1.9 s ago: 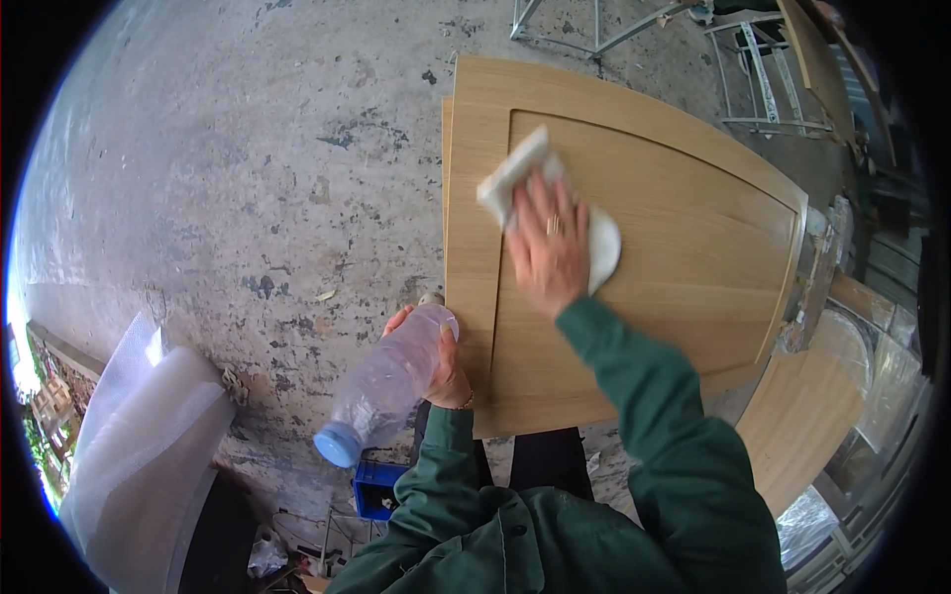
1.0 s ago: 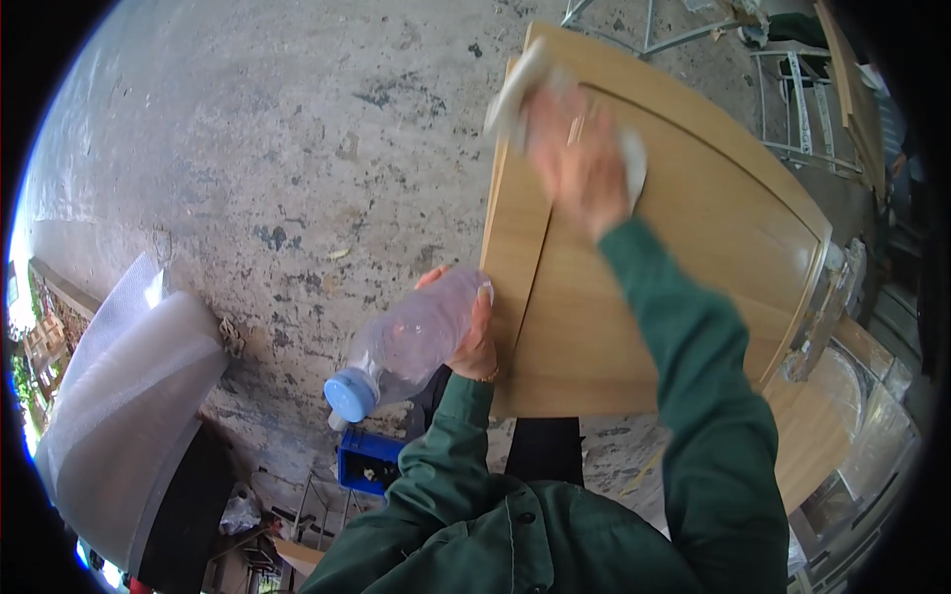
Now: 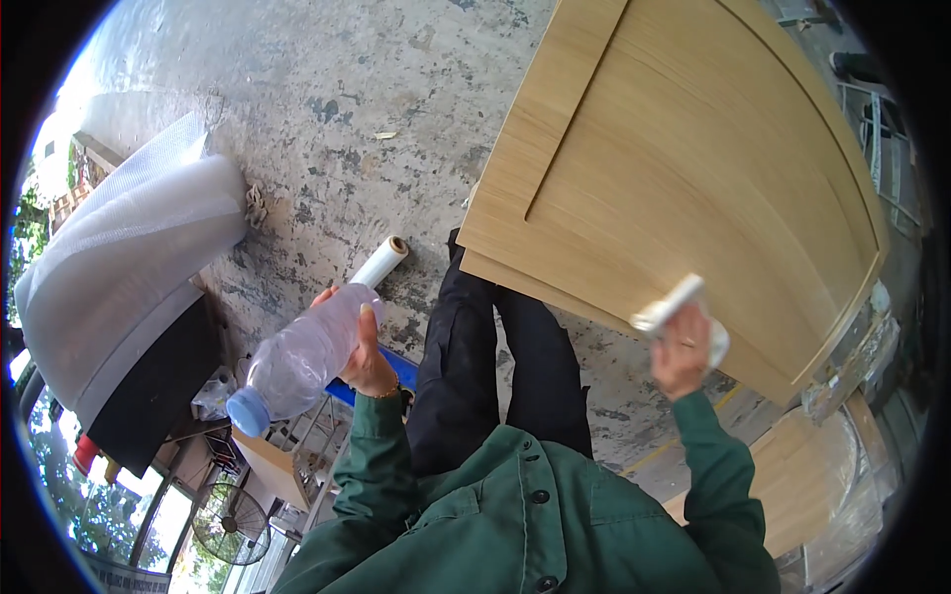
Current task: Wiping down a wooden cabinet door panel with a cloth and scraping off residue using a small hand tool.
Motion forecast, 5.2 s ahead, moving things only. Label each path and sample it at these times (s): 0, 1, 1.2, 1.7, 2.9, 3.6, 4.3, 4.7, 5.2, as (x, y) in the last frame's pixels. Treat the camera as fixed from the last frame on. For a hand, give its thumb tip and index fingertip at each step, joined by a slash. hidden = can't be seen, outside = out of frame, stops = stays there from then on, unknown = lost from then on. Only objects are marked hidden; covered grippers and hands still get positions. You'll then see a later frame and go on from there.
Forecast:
white wiping cloth: (679, 315) (774, 371) (730, 336) (780, 380) (724, 455) hidden hidden hidden (600, 352)
clear plastic bottle with blue cap: (305, 356) (269, 257) (267, 246) (321, 279) (652, 410) (677, 393) hidden hidden hidden
left hand: (364, 310)/(322, 298) (363, 250)/(335, 217) (373, 245)/(340, 211) (487, 306)/(458, 255) (664, 408)/(684, 396) (741, 372)/(770, 352) (768, 313)/(795, 289) (757, 305)/(785, 285) (761, 296)/(788, 288)
right hand: (659, 341)/(668, 315) (754, 371)/(769, 370) (699, 340)/(725, 339) (762, 379)/(778, 377) (711, 472)/(723, 452) (674, 415)/(684, 415) (649, 276)/(655, 277) (650, 285)/(656, 286) (595, 360)/(603, 359)

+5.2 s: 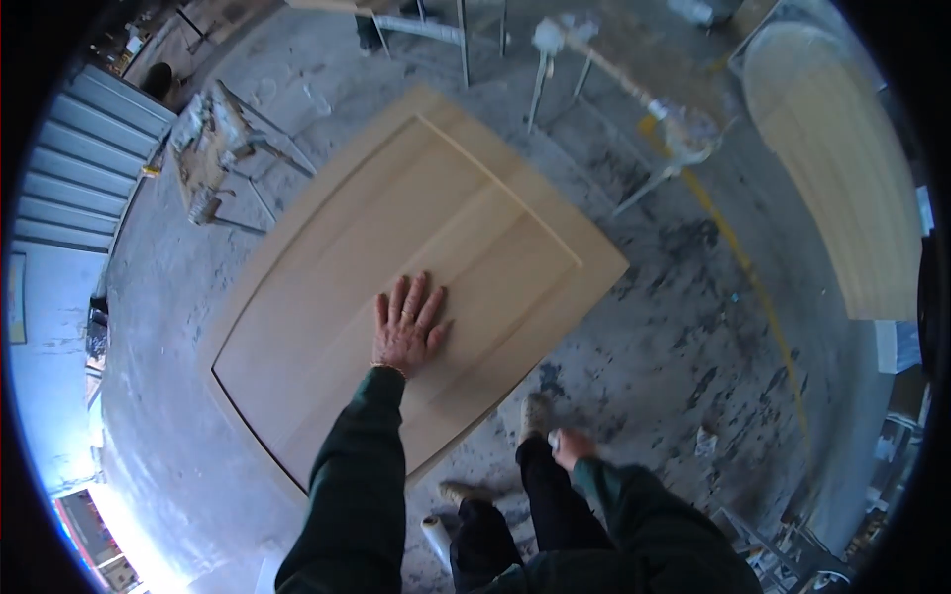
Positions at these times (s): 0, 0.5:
white wiping cloth: (554, 441) (509, 511)
left hand: (449, 327)/(444, 289) (381, 563)/(368, 551)
right hand: (558, 449)/(564, 440) (502, 517)/(509, 502)

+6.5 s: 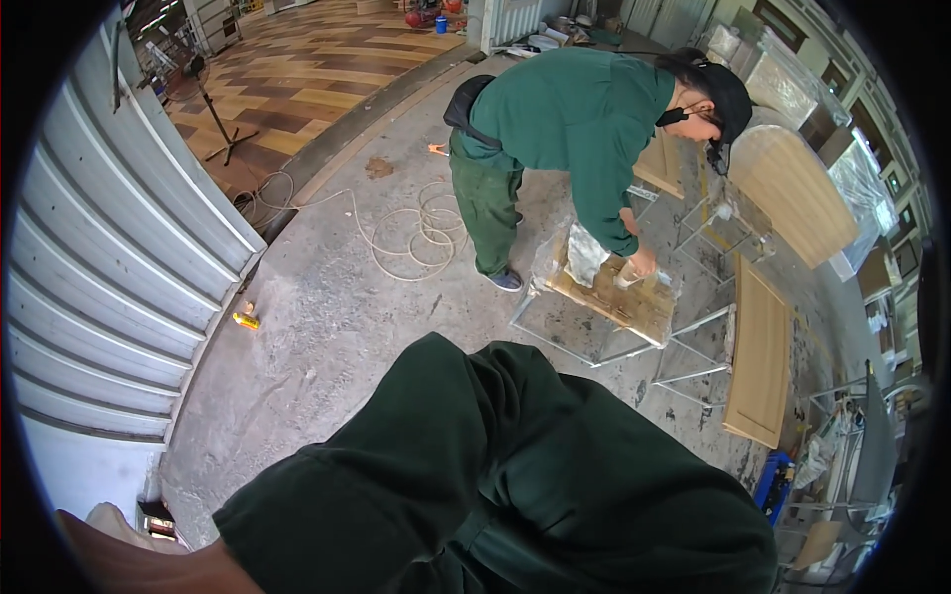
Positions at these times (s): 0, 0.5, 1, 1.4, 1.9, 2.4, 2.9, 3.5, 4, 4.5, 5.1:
white wiping cloth: (119, 527) (130, 541) (273, 418) (306, 392) (199, 339) (196, 342) (238, 385) (246, 387) (238, 385) (221, 351) (259, 376)
small cup of orange-brown filler: (250, 307) (250, 307) (250, 307) (250, 307) (250, 307) (250, 307) (250, 307) (244, 308) (247, 300) (265, 305) (274, 374)

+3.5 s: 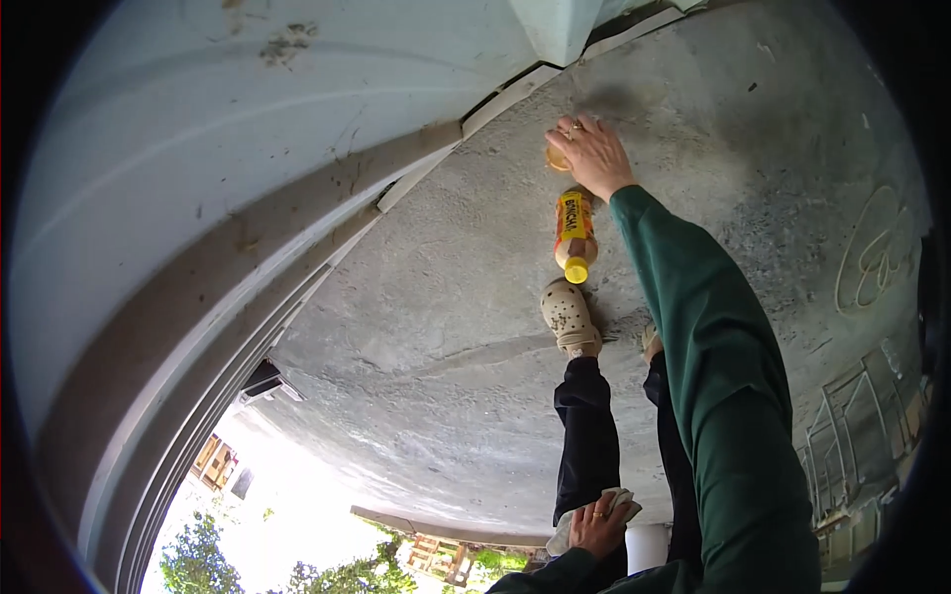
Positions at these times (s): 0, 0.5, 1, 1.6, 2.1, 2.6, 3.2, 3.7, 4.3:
white wiping cloth: (594, 518) (580, 517) (559, 482) outside outside outside outside (805, 554) (843, 499)
small cup of orange-brown filler: (560, 153) (604, 169) (746, 507) outside outside outside outside (819, 556) (854, 498)
thin applicator stick: hidden hidden hidden outside outside outside (774, 593) (817, 567) (819, 556)
left hand: (623, 521)/(630, 501) (610, 524)/(615, 504) (556, 490)/(567, 464) outside outside outside outside/(777, 589) (819, 554)/(824, 546) (851, 497)/(853, 488)
right hand: (566, 152)/(558, 138) (622, 172)/(620, 167) (750, 503)/(745, 504) outside outside outside outside/(773, 593) (816, 568)/(817, 566) (818, 556)/(819, 553)

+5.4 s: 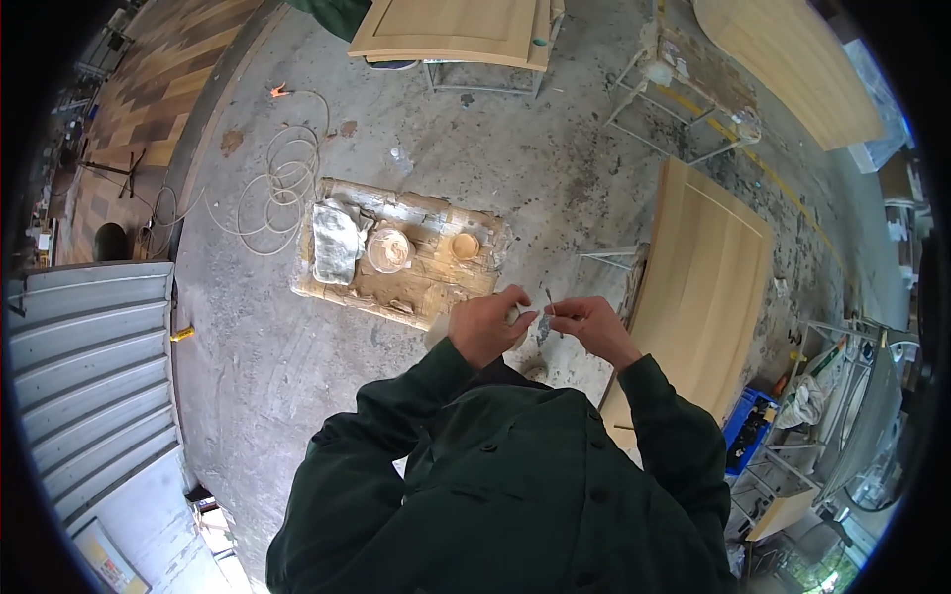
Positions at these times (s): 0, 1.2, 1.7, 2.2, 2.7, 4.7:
white wiping cloth: (516, 324) (478, 311) (478, 309) (463, 329) (513, 357) hidden
left hand: (532, 320)/(528, 300) (474, 273)/(465, 284) (473, 278)/(465, 281) (473, 299)/(467, 309) (535, 346)/(519, 338) (749, 491)/(750, 484)
right hand: (552, 325)/(548, 313) (598, 380)/(602, 372) (619, 404)/(621, 401) (591, 408)/(593, 405) (587, 483)/(586, 478) outside

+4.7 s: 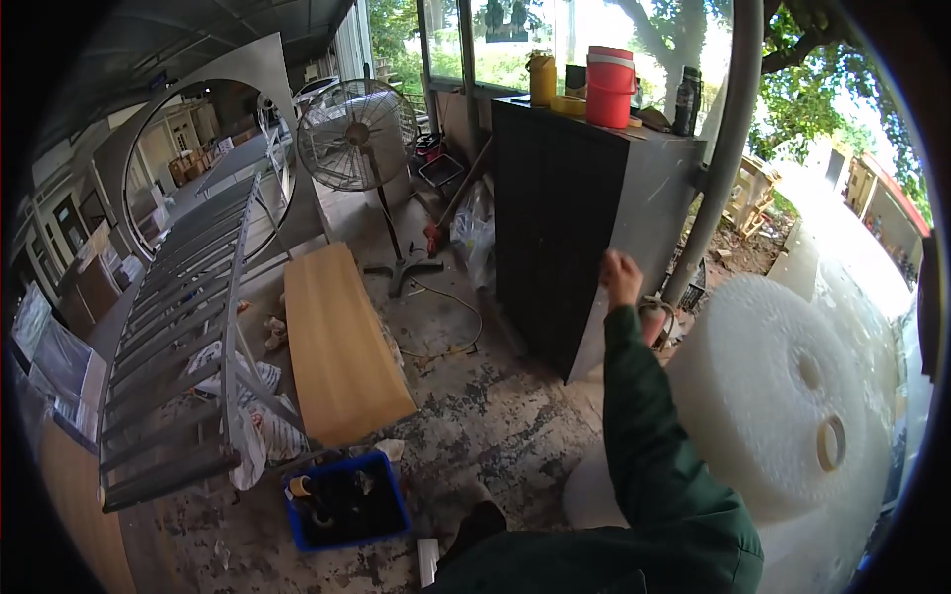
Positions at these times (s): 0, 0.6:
left hand: (365, 556)/(359, 553) (373, 518)/(367, 518)
right hand: (610, 252)/(605, 257) (654, 144)/(653, 144)

